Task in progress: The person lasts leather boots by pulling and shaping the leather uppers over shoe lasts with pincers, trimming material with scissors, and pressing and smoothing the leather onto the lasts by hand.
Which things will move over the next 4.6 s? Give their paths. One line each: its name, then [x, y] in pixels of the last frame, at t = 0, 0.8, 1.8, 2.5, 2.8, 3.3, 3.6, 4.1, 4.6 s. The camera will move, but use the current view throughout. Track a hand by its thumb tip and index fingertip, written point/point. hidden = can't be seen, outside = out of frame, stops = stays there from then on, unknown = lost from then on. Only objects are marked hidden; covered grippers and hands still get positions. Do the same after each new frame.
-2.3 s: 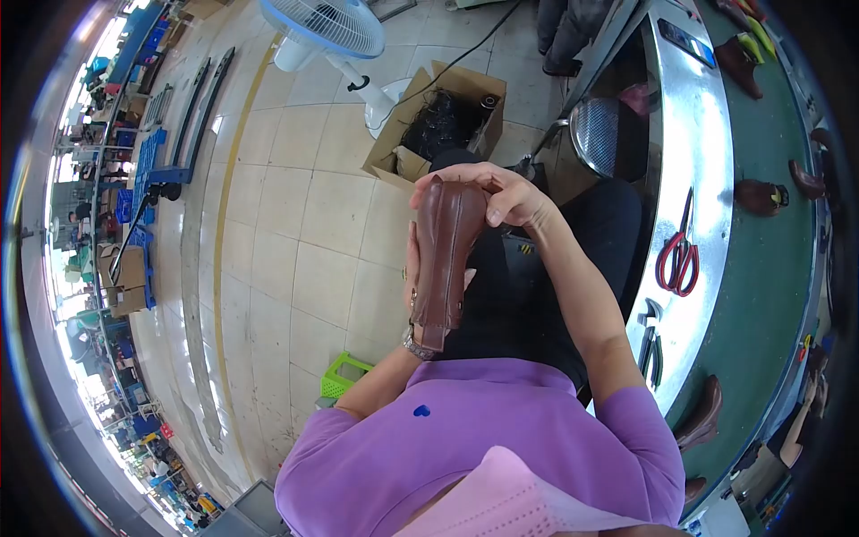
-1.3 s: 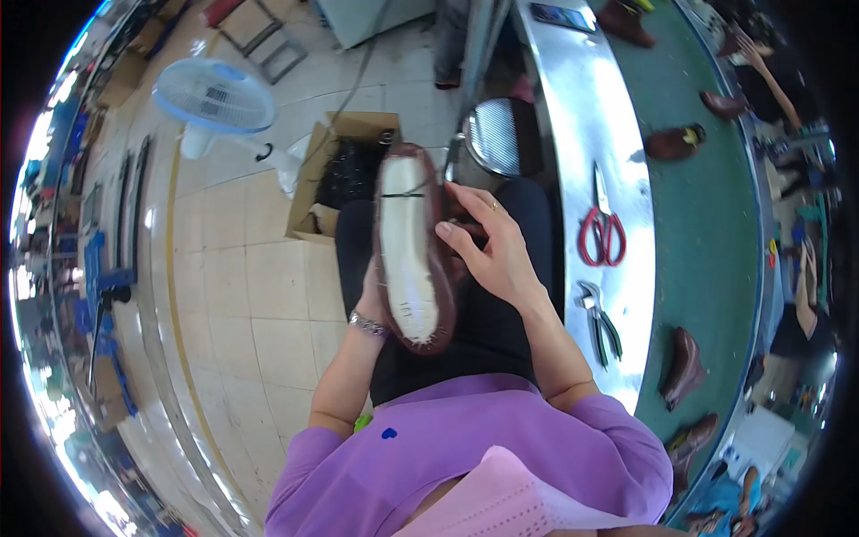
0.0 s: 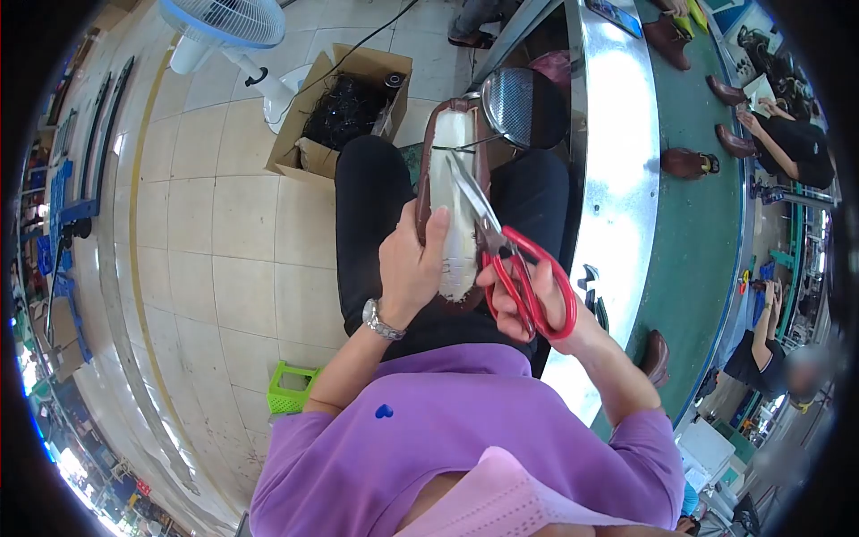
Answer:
brown leather boot on a last: [452, 201] [457, 228] [456, 203] [456, 203] [456, 203] [428, 191] [427, 192] [458, 210] [454, 199]
red-handled scissors: [502, 247] [614, 243] [615, 212] [616, 208] stops
green-handled lasting pincers: [593, 295] [593, 295] [593, 295] [593, 295] [593, 295] [590, 305] [600, 283] [464, 213] [488, 211]
short black tie string: [454, 149] [461, 149] [468, 155] [484, 132] hidden hidden hidden hidden hidden
left hand: [442, 209]/[431, 203] [457, 167]/[455, 130] [458, 169]/[460, 158] [370, 85]/[374, 65] [329, 67]/[308, 35] [406, 173]/[383, 178] [388, 185]/[380, 183] [434, 219]/[417, 228] [441, 169]/[448, 146]
right hand: [542, 256]/[483, 281] [603, 257]/[621, 248] [609, 237]/[625, 214] [610, 238]/[629, 215] [605, 262]/[619, 248] [587, 317]/[603, 296] [601, 280]/[595, 265] [510, 238]/[451, 193] [520, 242]/[477, 188]

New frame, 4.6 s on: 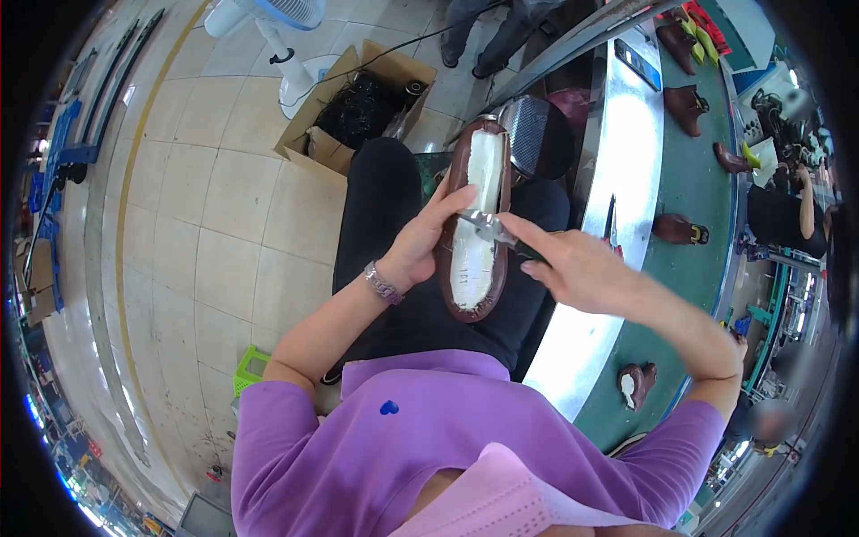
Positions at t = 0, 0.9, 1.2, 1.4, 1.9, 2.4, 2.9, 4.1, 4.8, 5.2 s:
brown leather boot on a last: [476, 219] [467, 220] [468, 216] [470, 218] [467, 216] [482, 206] [546, 161] [540, 156] [535, 157] [533, 156]
green-handled lasting pincers: [507, 236] [479, 181] [476, 193] [476, 161] [458, 219] [466, 271] [601, 221] [633, 138] [597, 157] [592, 147]
left hand: [471, 189]/[475, 168] [472, 206]/[466, 172] [454, 210]/[457, 181] [450, 218]/[449, 196] [462, 280]/[466, 244] [489, 301]/[489, 286] [570, 166]/[573, 136] [535, 186]/[553, 141] [537, 182]/[548, 146] [537, 183]/[543, 151]
right hand: [531, 268]/[502, 213] [503, 210]/[467, 152] [506, 228]/[466, 176] [508, 215]/[473, 141] [502, 252]/[454, 201] [523, 296]/[460, 271] [586, 234]/[601, 205] [618, 160]/[637, 121] [590, 183]/[603, 139] [584, 178]/[595, 124]

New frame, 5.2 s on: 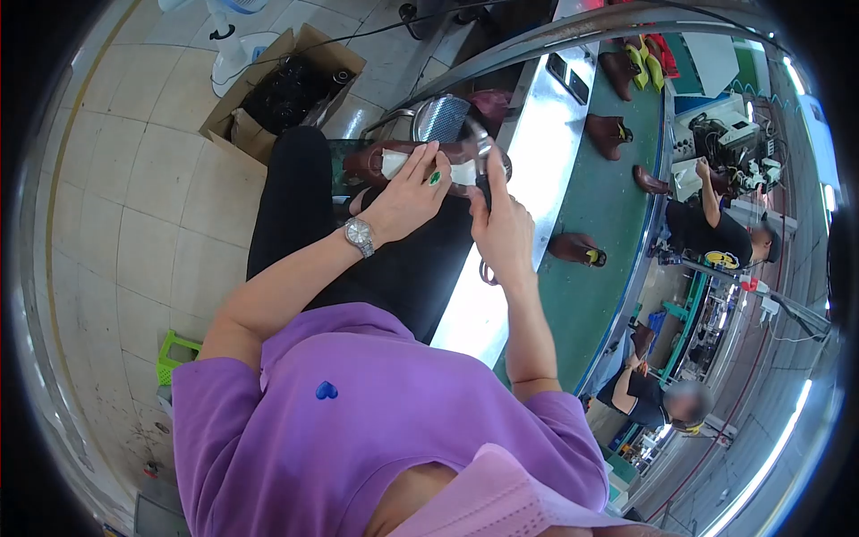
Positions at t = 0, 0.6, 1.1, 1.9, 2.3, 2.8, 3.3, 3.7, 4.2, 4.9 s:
brown leather boot on a last: [429, 168] [431, 166] [436, 171] [341, 206] [360, 194] [345, 246] [345, 242] [350, 244] [382, 186] [542, 349]
green-handled lasting pincers: [483, 166] [460, 163] [431, 166] [483, 308] [480, 319] stops
left hand: [432, 192]/[441, 163] [406, 182]/[421, 147] [396, 194]/[402, 112] [393, 264]/[383, 171] [394, 259]/[407, 154] [366, 286]/[373, 210] [407, 230]/[401, 205] [414, 233]/[405, 215] [476, 153]/[490, 184] [465, 194]/[469, 198]
right hand: [473, 193]/[492, 144] [450, 190]/[473, 139] [427, 195]/[443, 147] [475, 311]/[502, 296] [470, 294]/[488, 278] [377, 295]/[414, 252] [393, 289]/[413, 245] [407, 261]/[416, 226] [445, 313]/[492, 240] [557, 318]/[569, 324]

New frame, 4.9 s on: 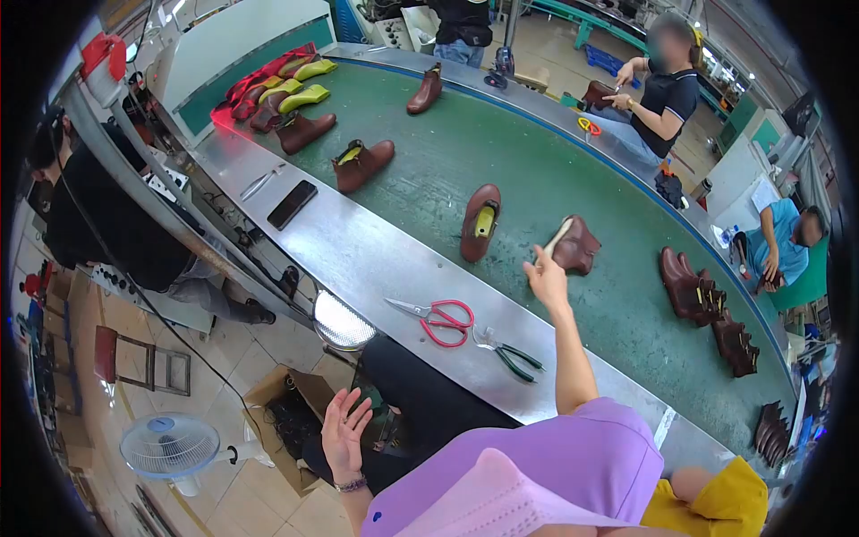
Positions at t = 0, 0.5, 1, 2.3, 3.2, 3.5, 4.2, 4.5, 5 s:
brown leather boot on a last: [481, 222] [483, 223] [470, 277] [377, 433] [374, 434] [374, 427] [371, 418] [359, 409] [349, 396]
left hand: [329, 407]/[344, 391] [343, 432]/[349, 418] [374, 440]/[350, 411] [398, 464]/[344, 439] [395, 463]/[343, 439] [380, 479]/[335, 445] [380, 464]/[349, 445] [362, 457]/[330, 439] [300, 436]/[274, 421]
right hand: [523, 267]/[538, 245] [475, 241]/[480, 236] [459, 255]/[464, 267] [391, 463]/[348, 434] [394, 461]/[348, 433] [393, 454]/[350, 425] [392, 465]/[361, 426] [382, 445]/[363, 425] [367, 449]/[351, 400]

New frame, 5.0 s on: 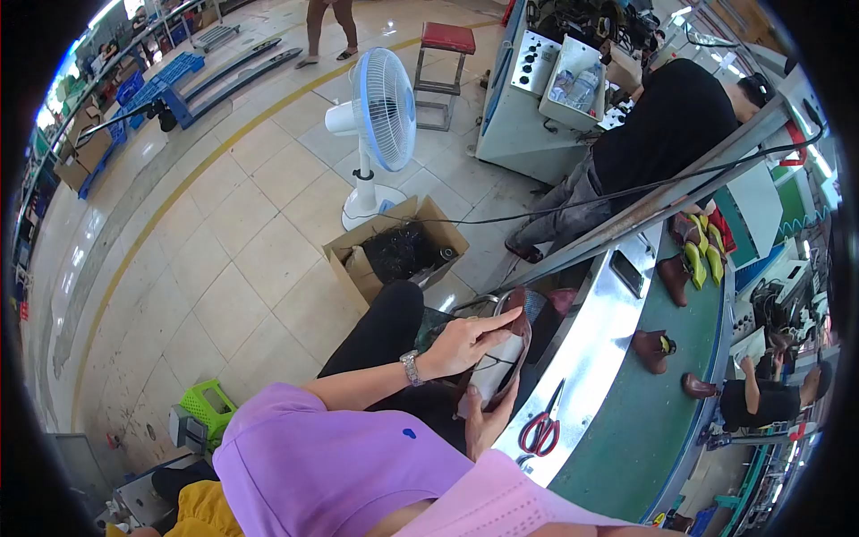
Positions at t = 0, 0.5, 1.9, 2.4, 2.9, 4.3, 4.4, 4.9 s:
brown leather boot on a last: [497, 357] [526, 372] [532, 416] [517, 415] [484, 391] [448, 380] [450, 377] [449, 372]
left hand: [506, 337]/[519, 309] [515, 417]/[505, 364] [527, 410]/[508, 405] [500, 405]/[497, 400] [452, 422]/[483, 365] [422, 414]/[446, 361] [424, 413]/[447, 360] [426, 409]/[445, 359]
right hand: [470, 389]/[515, 373] [528, 408]/[517, 400] [533, 426]/[557, 422] [526, 431]/[551, 418] [461, 425]/[502, 402] [431, 466]/[434, 440] [439, 476]/[428, 465] [459, 472]/[455, 466]

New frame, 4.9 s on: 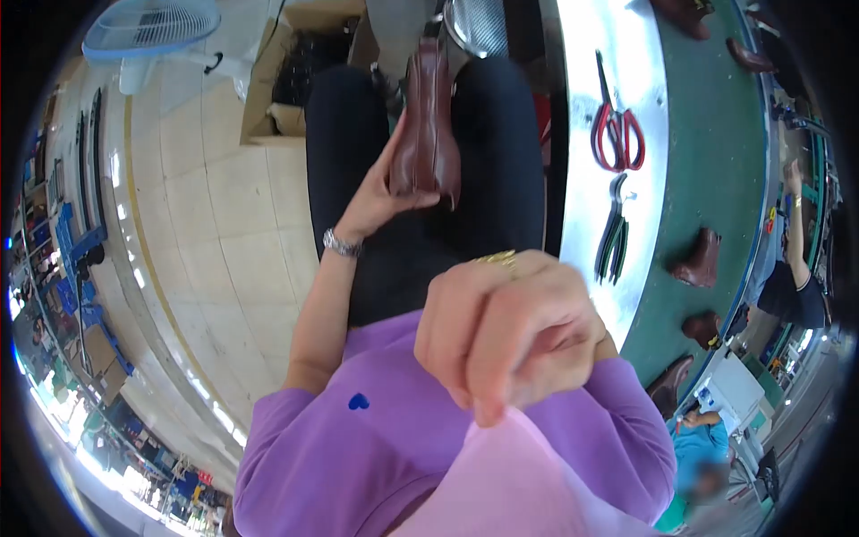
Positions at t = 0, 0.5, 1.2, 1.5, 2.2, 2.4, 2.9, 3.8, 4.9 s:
green-handled lasting pincers: [613, 231] [613, 231] [613, 231] [613, 231] [613, 231] [613, 231] [613, 231] [624, 217] [417, 68]
brown leather boot on a last: [427, 132] [428, 132] [427, 130] [428, 131] [429, 130] [429, 127] [359, 125] [359, 154] [363, 131]
left hand: [437, 205]/[410, 120] [437, 203]/[408, 115] [430, 201]/[406, 114] [432, 201]/[406, 114] [432, 202]/[408, 116] [431, 201]/[409, 119] [351, 189]/[352, 161] [337, 162]/[335, 163] [341, 51]/[362, 23]
right hand: [504, 414]/[482, 411] [601, 496]/[535, 519] [633, 498]/[572, 520] [623, 490]/[562, 510] [585, 450]/[513, 451] [506, 409]/[455, 403] [561, 231]/[539, 203] [628, 209]/[618, 184] [391, 66]/[408, 41]

